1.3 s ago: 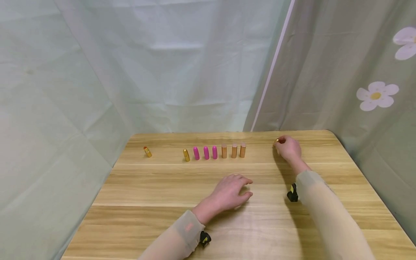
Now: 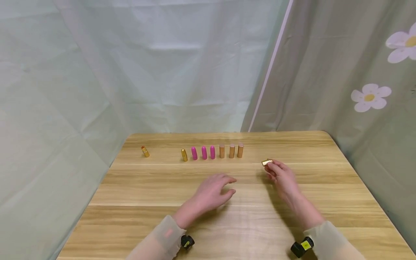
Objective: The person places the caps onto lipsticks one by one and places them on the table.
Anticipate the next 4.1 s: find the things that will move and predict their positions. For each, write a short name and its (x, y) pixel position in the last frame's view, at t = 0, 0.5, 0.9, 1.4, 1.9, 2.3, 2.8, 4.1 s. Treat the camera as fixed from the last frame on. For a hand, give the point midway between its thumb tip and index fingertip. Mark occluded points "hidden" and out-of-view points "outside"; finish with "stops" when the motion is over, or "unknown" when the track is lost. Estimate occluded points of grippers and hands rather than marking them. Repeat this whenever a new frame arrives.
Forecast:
gold lipstick cap: (267, 162) (271, 163) (271, 164) (271, 164) (271, 165) (270, 166) (269, 165) (245, 167)
gold lipstick tube with red tip: (145, 152) (145, 152) (145, 152) (144, 150) (143, 150) (142, 149) (148, 145) (221, 168)
left hand: (229, 186) (174, 159) (132, 148) (135, 151) (137, 152) (137, 151) (142, 147) (214, 169)
right hand: (262, 162) (266, 162) (266, 163) (265, 164) (265, 164) (264, 165) (263, 164) (240, 166)

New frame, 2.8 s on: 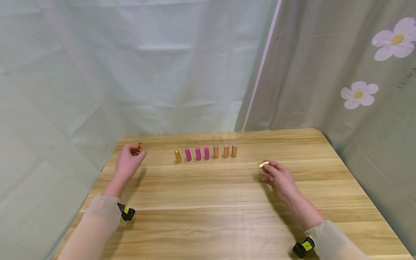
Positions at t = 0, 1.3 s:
gold lipstick cap: (263, 164) (239, 166)
gold lipstick tube with red tip: (140, 147) (215, 168)
left hand: (134, 150) (208, 170)
right hand: (257, 163) (234, 166)

